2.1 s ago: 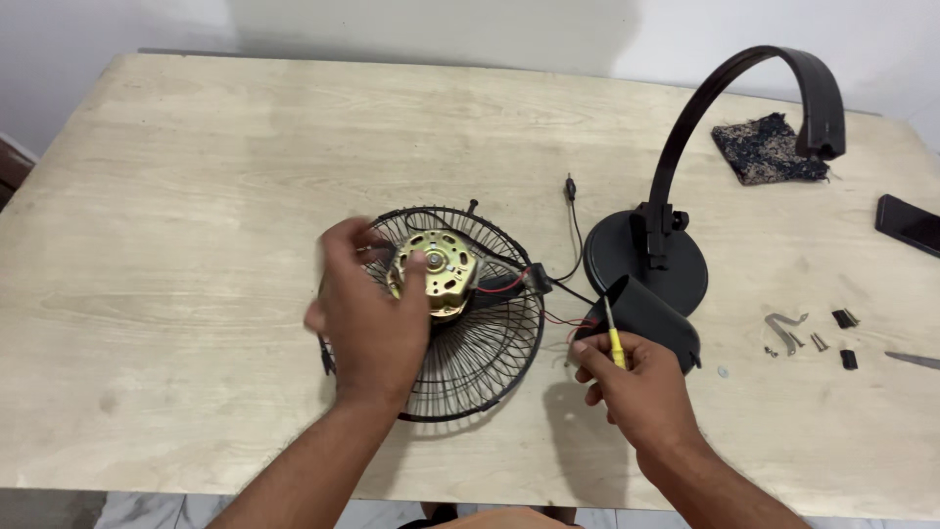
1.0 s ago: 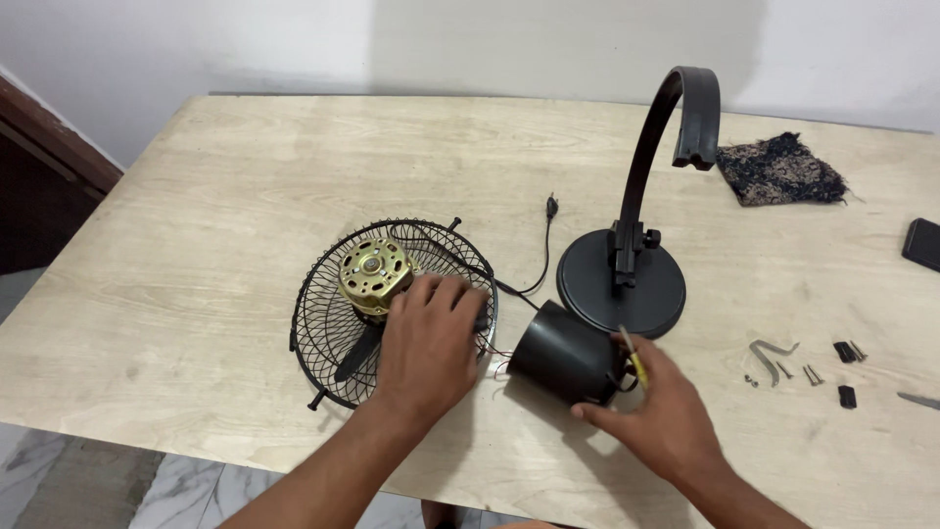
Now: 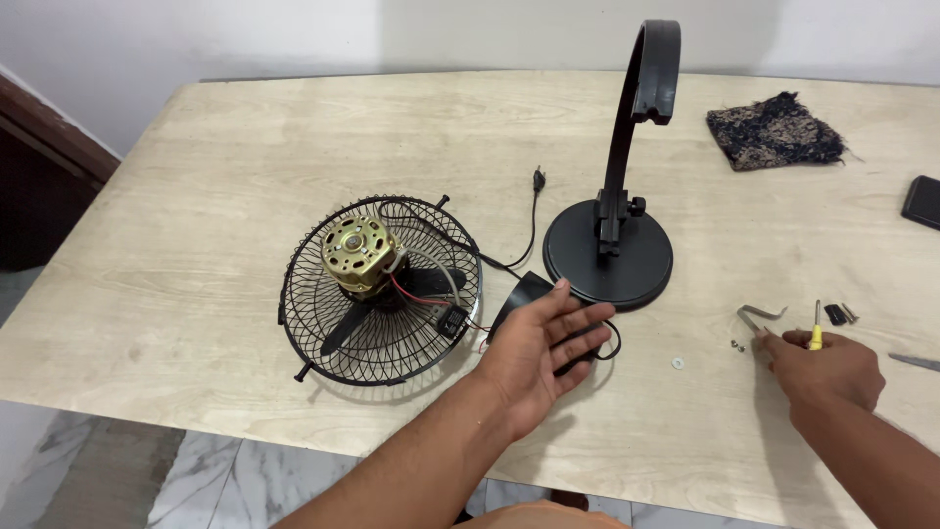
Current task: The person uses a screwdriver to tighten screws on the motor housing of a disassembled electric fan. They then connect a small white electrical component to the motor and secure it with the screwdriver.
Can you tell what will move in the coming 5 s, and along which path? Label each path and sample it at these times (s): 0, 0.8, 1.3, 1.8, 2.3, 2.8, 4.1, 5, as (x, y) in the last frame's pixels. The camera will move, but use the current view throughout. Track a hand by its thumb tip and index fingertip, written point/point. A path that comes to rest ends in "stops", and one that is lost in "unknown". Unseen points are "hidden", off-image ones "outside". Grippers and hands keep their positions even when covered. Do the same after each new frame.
fan wire guard with brass motor: (378, 285) (378, 285) (378, 285) (378, 285) (378, 285) (378, 285) (328, 276) (346, 281)
yellow and red screwdriver: (817, 336) (647, 302) (595, 323) (800, 355) (771, 341) (733, 321) (479, 296) (456, 267)
bent silver metal bracket: (756, 316) (575, 283) (516, 306) (570, 315) (565, 313) (478, 296) (397, 247) (367, 238)
left hand: (563, 282)/(587, 305) (545, 311)/(510, 288) (533, 319)/(521, 295) (582, 325)/(568, 298) (568, 324)/(548, 298) (489, 305)/(461, 288) (339, 246)/(320, 220) (350, 270)/(331, 238)
right hand: (767, 339)/(788, 349) (603, 312)/(599, 302) (549, 327)/(546, 330) (752, 360)/(764, 359) (739, 346)/(750, 348) (690, 318)/(694, 313) (448, 287)/(452, 288) (417, 277)/(425, 278)

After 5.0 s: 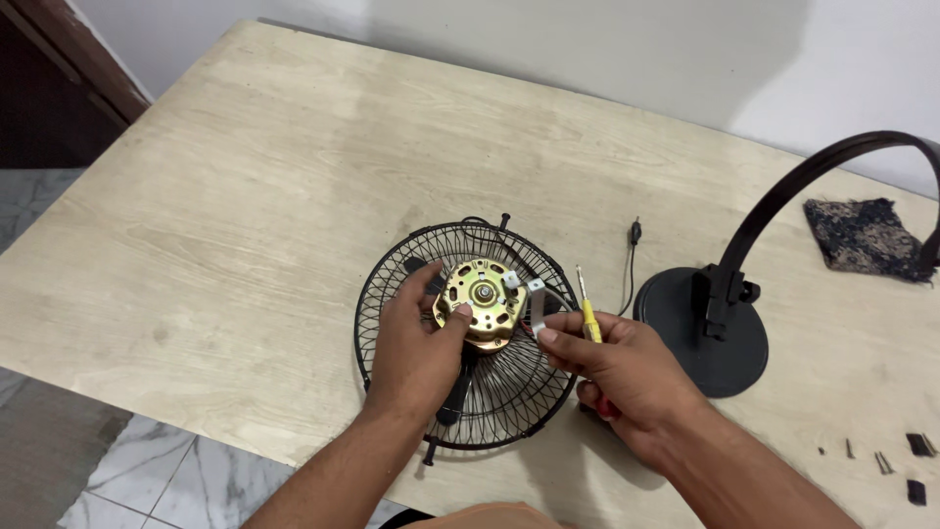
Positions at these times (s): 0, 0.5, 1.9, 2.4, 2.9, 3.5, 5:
yellow and red screwdriver: (593, 335) (575, 317) (575, 294) (572, 292) (566, 288) (571, 306) (566, 328)
bent silver metal bracket: (530, 295) (506, 293) (499, 275) (490, 279) (486, 282) (487, 283) (487, 311)
left hand: (466, 308)/(439, 260) (448, 289)/(447, 271) (436, 285)/(444, 274) (444, 277)/(449, 273) (448, 280)/(448, 275) (447, 281)/(447, 275) (447, 300)/(446, 282)
right hand: (546, 336)/(547, 335) (529, 320)/(526, 325) (533, 299)/(530, 298) (524, 300)/(530, 301) (517, 301)/(527, 304) (526, 301)/(528, 315) (523, 336)/(524, 336)

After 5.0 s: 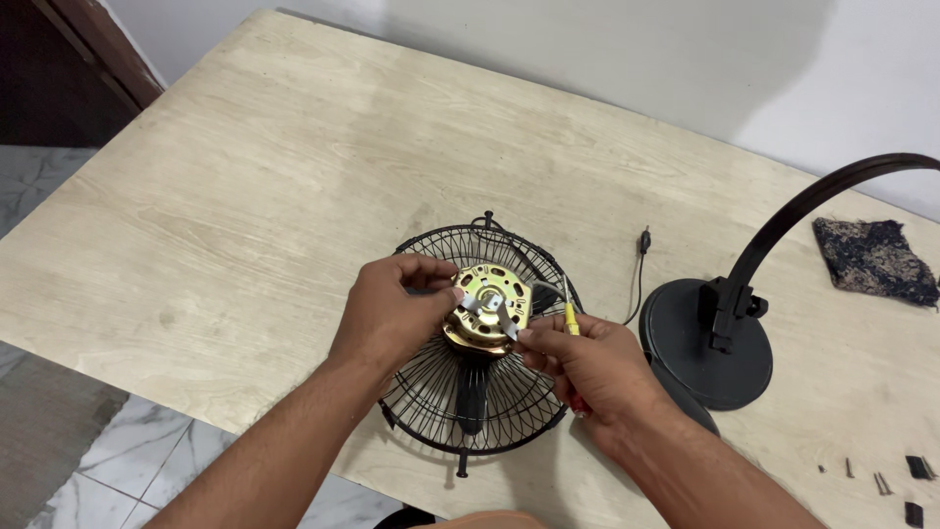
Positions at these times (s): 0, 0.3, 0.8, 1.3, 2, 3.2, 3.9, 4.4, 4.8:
yellow and red screwdriver: (573, 329) (574, 321) (605, 303) (607, 299) (592, 296) (575, 298) (574, 293) (573, 296) (567, 298)
bent silver metal bracket: (493, 309) (496, 307) (547, 270) (550, 264) (529, 270) (499, 282) (495, 280) (493, 279) (487, 279)
left hand: (455, 296)/(454, 278) (456, 305)/(450, 283) (415, 274)/(424, 306) (464, 296)/(446, 282) (443, 289)/(447, 284) (454, 279)/(454, 271) stops
right hand: (529, 335)/(530, 335) (531, 335)/(527, 330) (567, 309)/(562, 304) (572, 302)/(565, 297) (559, 306)/(553, 300) (530, 309)/(532, 307) (531, 305)/(533, 306) (528, 302)/(533, 310) (518, 302)/(527, 318)

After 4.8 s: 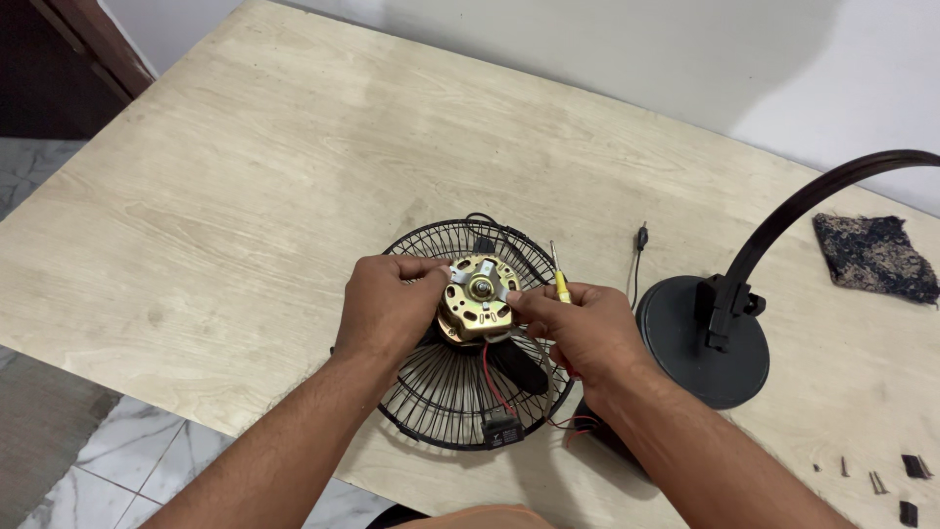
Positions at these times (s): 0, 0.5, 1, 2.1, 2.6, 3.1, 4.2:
yellow and red screwdriver: (564, 294) (568, 296) (588, 292) (561, 247) (558, 243) (558, 257) (564, 257)
bent silver metal bracket: (483, 275) (491, 282) (517, 280) (494, 281) (489, 281) (485, 285) (479, 288)
left hand: (442, 275)/(448, 269) (448, 280)/(448, 273) (477, 300)/(461, 265) (458, 292)/(460, 263) (463, 300)/(457, 265) (458, 301)/(455, 266) (455, 303)/(453, 263)
right hand: (514, 299)/(524, 315) (523, 305)/(528, 314) (546, 303)/(544, 300) (529, 270)/(526, 266) (523, 264)/(524, 260) (515, 276)/(520, 276) (525, 277)/(523, 267)

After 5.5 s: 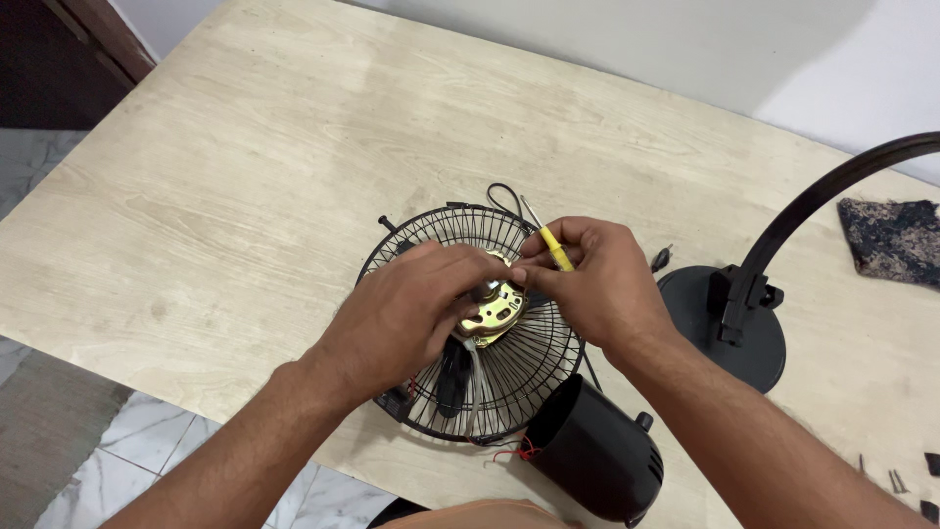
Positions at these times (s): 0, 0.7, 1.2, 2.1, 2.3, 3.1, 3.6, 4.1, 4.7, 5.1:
yellow and red screwdriver: (557, 250) (540, 227) (542, 228) (560, 258) (547, 247) (517, 235) (526, 225) (530, 227) (548, 228) (550, 228)
left hand: (481, 309)/(508, 276) (477, 311)/(504, 260) (473, 312)/(497, 263) (476, 314)/(493, 266) stops
right hand: (518, 273)/(528, 263) (512, 261)/(523, 249) (519, 255)/(522, 241) (568, 275)/(559, 246) (569, 257)/(543, 238) (516, 215)/(566, 231) (509, 189)/(571, 213) (515, 174)/(580, 217) (547, 194)/(587, 216) (547, 202)/(581, 212)

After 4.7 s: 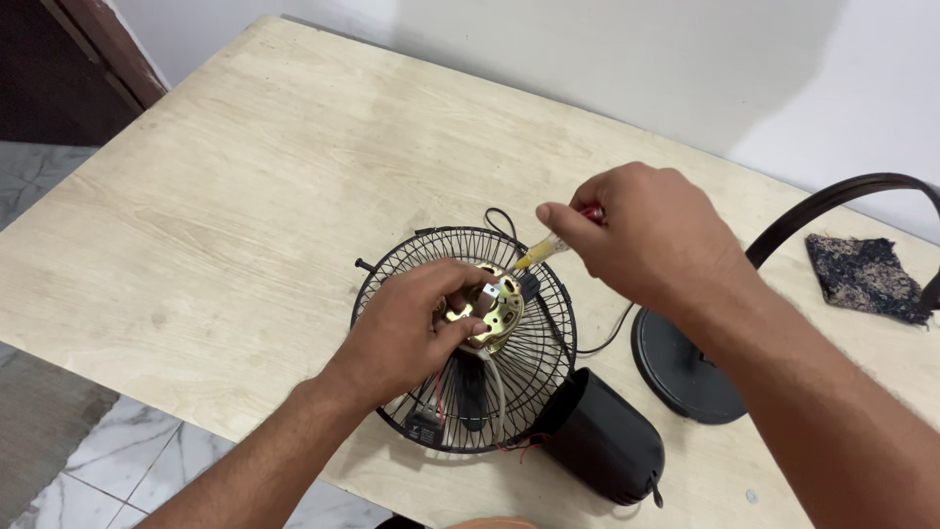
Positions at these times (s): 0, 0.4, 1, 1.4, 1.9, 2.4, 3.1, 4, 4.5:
yellow and red screwdriver: (545, 248) (546, 248) (523, 251) (507, 247) (510, 243) (518, 240) (507, 242) (527, 253) (589, 253)
right hand: (545, 216)/(581, 238) (545, 224)/(575, 235) (541, 233)/(555, 230) (513, 210)/(532, 199) (501, 191)/(537, 206) (538, 223)/(531, 196) (493, 213)/(510, 185) (523, 218)/(573, 247) (601, 227)/(601, 249)

